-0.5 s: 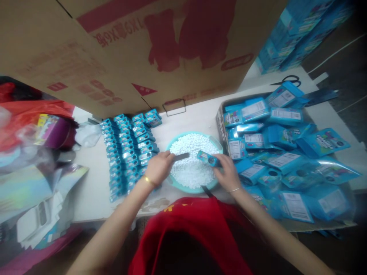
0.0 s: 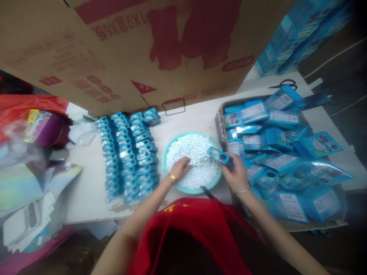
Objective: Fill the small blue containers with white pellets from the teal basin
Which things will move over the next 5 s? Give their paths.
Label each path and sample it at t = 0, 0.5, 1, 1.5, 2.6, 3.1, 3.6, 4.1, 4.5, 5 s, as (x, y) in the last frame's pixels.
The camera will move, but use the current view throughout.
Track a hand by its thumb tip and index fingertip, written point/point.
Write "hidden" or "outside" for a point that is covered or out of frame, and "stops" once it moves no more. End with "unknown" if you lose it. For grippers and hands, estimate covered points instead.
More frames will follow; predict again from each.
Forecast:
metal scoop: (191, 163) (190, 162) (179, 159) (191, 163) (179, 163) (188, 163) (195, 163) (203, 154) (158, 119) (165, 131)
small blue container: (218, 156) (202, 162) (208, 160) (218, 155) (208, 159) (215, 156) (200, 163) (199, 160) (158, 123) (151, 123)
left hand: (191, 165)/(192, 161) (185, 170)/(185, 169) (172, 166)/(172, 165) (191, 166)/(192, 162) (174, 167)/(174, 167) (186, 168)/(186, 164) (186, 171)/(188, 172) (195, 164)/(197, 155) (158, 126)/(156, 122) (158, 139)/(159, 135)
right hand: (222, 163)/(224, 153) (212, 169)/(205, 159) (216, 168)/(213, 158) (220, 162)/(223, 152) (216, 167)/(214, 157) (219, 163)/(221, 154) (208, 170)/(202, 160) (205, 164)/(204, 152) (230, 123)/(244, 126) unknown

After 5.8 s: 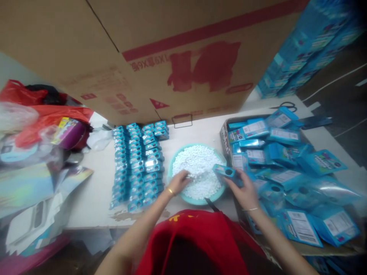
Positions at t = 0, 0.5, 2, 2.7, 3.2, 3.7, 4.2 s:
metal scoop: (194, 176) (194, 170) (189, 171) (184, 170) (192, 175) (197, 170) (183, 173)
small blue container: (227, 174) (205, 172) (216, 170) (214, 170) (221, 167) (204, 172) (217, 169)
left hand: (190, 179)/(190, 176) (188, 176)/(190, 173) (186, 176)/(188, 172) (179, 174)/(180, 174) (190, 178)/(191, 174) (190, 175)/(191, 175) (179, 176)/(181, 176)
right hand: (226, 179)/(231, 170) (210, 179)/(208, 170) (219, 174)/(220, 165) (217, 175)/(217, 166) (221, 173)/(225, 164) (212, 177)/(209, 169) (220, 174)/(222, 165)

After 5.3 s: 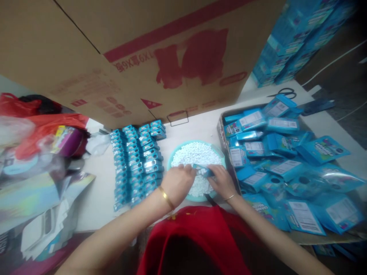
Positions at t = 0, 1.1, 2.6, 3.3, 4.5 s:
metal scoop: (195, 170) (190, 173) (179, 141) (194, 174) (198, 168)
small blue container: (202, 170) (203, 171) (166, 135) stops
small blue container: (251, 120) (251, 120) (247, 118) (223, 214) (206, 175)
left hand: (189, 175)/(190, 176) (185, 179)/(187, 178) (173, 146)/(174, 144) (195, 176)/(196, 172) (186, 173)/(188, 174)
right hand: (210, 176)/(206, 168) (209, 177)/(205, 168) (245, 119)/(257, 109) (237, 206)/(213, 193) (201, 181)/(208, 163)

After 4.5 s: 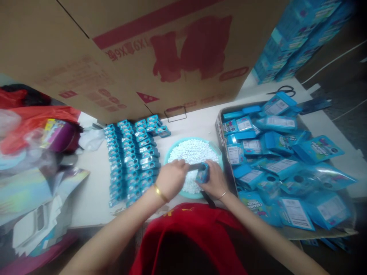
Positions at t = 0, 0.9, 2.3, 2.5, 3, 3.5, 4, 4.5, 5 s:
metal scoop: (195, 167) (185, 171) (185, 169) (190, 170) (179, 167) (188, 167) (194, 168) (181, 168) (188, 167)
left hand: (183, 172)/(184, 172) (181, 174)/(183, 170) (182, 174)/(184, 170) (183, 174)/(183, 174) (176, 170)/(177, 170) (186, 172)/(188, 168) (188, 173)/(188, 173) (177, 171)/(178, 170) (183, 172)/(185, 168)
right hand: (197, 179)/(205, 161) (197, 180)/(205, 162) (197, 180)/(207, 163) (194, 180)/(203, 162) (198, 181)/(210, 162) (199, 183)/(211, 165) (197, 178)/(206, 162) (197, 182)/(208, 163) (197, 182)/(207, 165)

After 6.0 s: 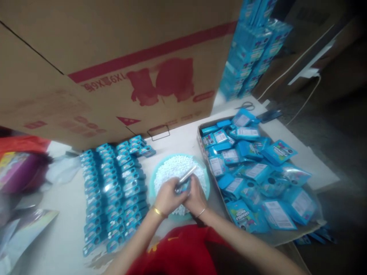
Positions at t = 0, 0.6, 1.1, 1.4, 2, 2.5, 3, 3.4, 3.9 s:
metal scoop: (187, 175) (149, 153) (166, 184) (171, 196) (179, 192) (175, 189) (178, 191) (181, 190) (174, 183)
small blue container: (183, 187) (144, 157) stops
small blue container: (217, 166) (216, 164) (229, 160) (214, 182) (199, 221) (205, 201) (198, 190) (188, 194) (199, 191)
left hand: (185, 190)/(180, 188) (147, 158)/(144, 157) (157, 187)/(159, 186) (166, 203)/(169, 201) (180, 192)/(181, 188) (172, 196)/(174, 188) (169, 199)/(174, 192) (172, 197)/(175, 198) (171, 188)/(173, 186)
right hand: (181, 192)/(188, 173) (211, 163)/(216, 155) (230, 152)/(228, 152) (218, 177)/(214, 175) (209, 235)/(191, 206) (205, 222)/(198, 190) (193, 204)/(195, 177) (186, 203)/(188, 181) (194, 201)/(200, 178)

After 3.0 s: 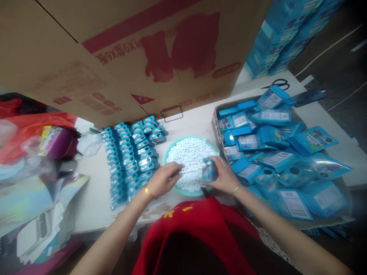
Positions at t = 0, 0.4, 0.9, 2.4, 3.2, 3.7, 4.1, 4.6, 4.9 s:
metal scoop: (189, 169) (192, 168) (184, 163) (188, 163) (194, 166) (189, 165) (185, 168) (193, 168) (178, 163)
small blue container: (209, 170) (199, 173) (210, 171) (206, 170) (198, 169) (207, 170) (205, 171) (197, 171) (205, 169)
left hand: (180, 175)/(185, 169) (183, 173)/(187, 174) (182, 167)/(184, 166) (188, 168)/(189, 165) (185, 171)/(185, 172) (186, 169)/(188, 167) (181, 171)/(182, 167) (183, 172)/(184, 173) (174, 168)/(175, 167)
right hand: (203, 182)/(208, 158) (195, 180)/(199, 161) (204, 180)/(212, 159) (200, 177)/(209, 159) (197, 175)/(201, 159) (200, 178)/(209, 159) (199, 178)/(207, 161) (197, 179)/(200, 161) (200, 176)/(208, 158)

